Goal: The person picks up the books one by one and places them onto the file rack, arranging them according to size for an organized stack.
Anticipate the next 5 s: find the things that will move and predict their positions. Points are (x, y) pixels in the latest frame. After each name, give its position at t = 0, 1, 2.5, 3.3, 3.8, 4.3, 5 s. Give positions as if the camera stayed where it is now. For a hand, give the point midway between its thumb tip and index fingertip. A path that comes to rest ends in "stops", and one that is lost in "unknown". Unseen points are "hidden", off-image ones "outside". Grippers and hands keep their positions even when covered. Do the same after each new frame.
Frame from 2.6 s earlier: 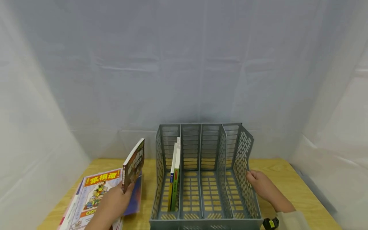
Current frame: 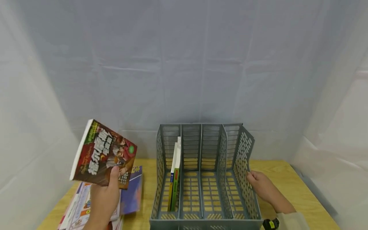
dark red illustrated book: (105, 155) (154, 171) (160, 182) (163, 178) (171, 177) stops
left hand: (117, 164) (156, 175) (153, 183) (159, 179) (163, 190) (153, 187) (154, 191)

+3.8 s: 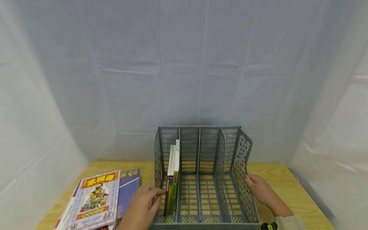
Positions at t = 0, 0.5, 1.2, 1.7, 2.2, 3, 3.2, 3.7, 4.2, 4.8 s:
lavender cartoon book with red and yellow title: (95, 200) (95, 200) (95, 200) (95, 200) (95, 200) (102, 198) (104, 188) (115, 181) (115, 182) (118, 182)
left hand: (161, 193) (151, 190) (152, 194) (151, 192) (101, 186) (90, 185) (96, 171) (111, 178) (116, 185) (118, 184)

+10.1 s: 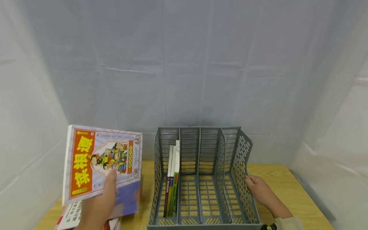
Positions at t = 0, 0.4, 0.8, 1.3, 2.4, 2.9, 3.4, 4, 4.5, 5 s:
lavender cartoon book with red and yellow title: (105, 162) (130, 168) (143, 170) (152, 176) (162, 183) (168, 184) stops
left hand: (107, 162) (127, 168) (143, 171) (154, 180) (163, 200) (167, 197) (164, 195) (165, 195) (165, 196) (164, 198)

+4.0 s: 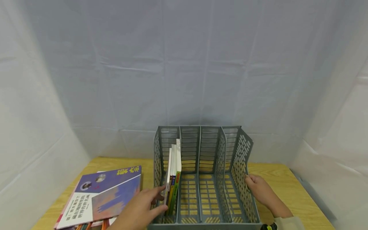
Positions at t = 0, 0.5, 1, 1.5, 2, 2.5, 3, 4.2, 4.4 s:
left hand: (165, 194) (165, 195) (164, 197) (164, 195) (164, 193) (164, 195) (163, 192) (159, 188) (153, 186)

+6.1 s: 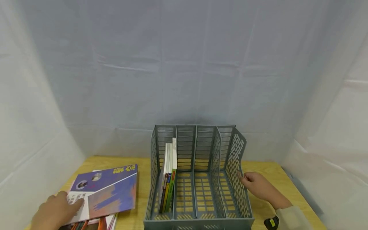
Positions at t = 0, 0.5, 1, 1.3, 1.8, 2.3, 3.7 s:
purple and white magazine: (102, 192) (101, 192) (96, 195) (92, 195) (76, 174) (105, 175) (111, 174)
left hand: (74, 199) (76, 207) (67, 209) (58, 205) (42, 168) (95, 172) (105, 179)

